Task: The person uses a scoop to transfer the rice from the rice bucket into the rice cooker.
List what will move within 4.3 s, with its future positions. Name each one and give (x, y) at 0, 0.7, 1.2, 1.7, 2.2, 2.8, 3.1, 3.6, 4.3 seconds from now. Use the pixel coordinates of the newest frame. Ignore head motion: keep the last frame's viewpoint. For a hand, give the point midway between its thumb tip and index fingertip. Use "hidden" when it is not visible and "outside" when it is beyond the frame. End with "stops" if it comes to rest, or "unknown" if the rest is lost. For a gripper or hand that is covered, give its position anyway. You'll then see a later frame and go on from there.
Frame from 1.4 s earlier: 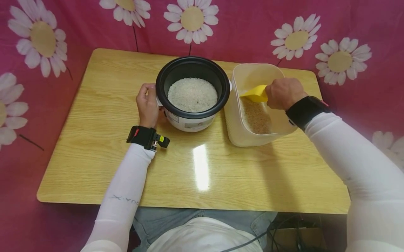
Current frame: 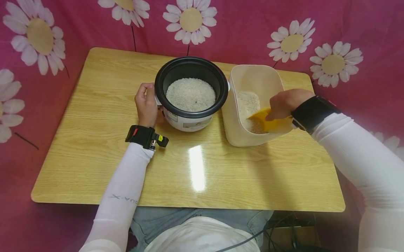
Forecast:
yellow plastic scoop: (265, 118) (258, 122) (255, 121) (254, 119) (253, 116) (262, 108) (265, 106) (275, 103) (275, 95)
right hand: (267, 115) (263, 121) (259, 122) unknown

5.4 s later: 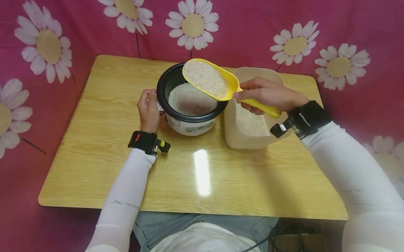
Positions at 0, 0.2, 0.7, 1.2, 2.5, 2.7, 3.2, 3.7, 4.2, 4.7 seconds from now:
yellow plastic scoop: (223, 85) (219, 84) (216, 84) (212, 84) (212, 68) (213, 67) (238, 60) (267, 76) (257, 92) (251, 100)
right hand: (238, 103) (235, 101) (230, 99) (228, 99) (229, 84) (230, 84) (246, 82) (276, 97) (268, 107) (260, 111)

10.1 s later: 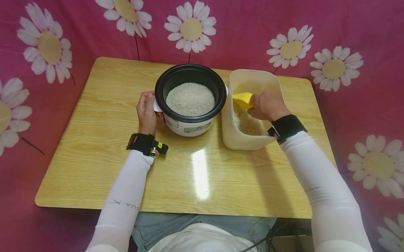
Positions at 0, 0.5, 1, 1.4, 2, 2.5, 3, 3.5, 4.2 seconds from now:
yellow plastic scoop: (245, 100) (245, 100) (245, 101) (245, 101) (245, 104) (246, 108) (250, 117) (251, 124) (253, 128)
right hand: (253, 109) (253, 109) (253, 109) (253, 109) (253, 112) (252, 113) (256, 120) (257, 125) (261, 132)

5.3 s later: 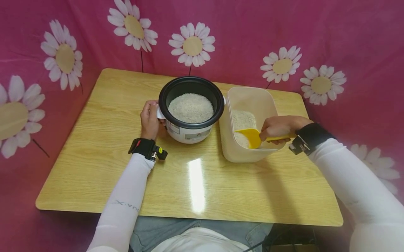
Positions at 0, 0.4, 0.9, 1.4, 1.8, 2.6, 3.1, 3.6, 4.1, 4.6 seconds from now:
yellow plastic scoop: (254, 138) (258, 137) (262, 134) (269, 129) (273, 125) (272, 115) (254, 104) (219, 98) (205, 103) (208, 94)
right hand: (262, 142) (269, 142) (272, 140) (276, 136) (281, 136) (278, 128) (260, 118) (227, 113) (217, 116) (222, 109)

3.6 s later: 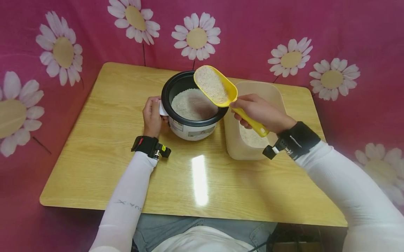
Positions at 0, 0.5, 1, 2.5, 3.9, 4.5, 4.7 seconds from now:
yellow plastic scoop: (225, 94) (210, 99) (213, 90) (260, 84) (255, 112) (251, 106) (250, 108)
right hand: (233, 110) (222, 114) (228, 106) (265, 101) (264, 123) (262, 116) (260, 117)

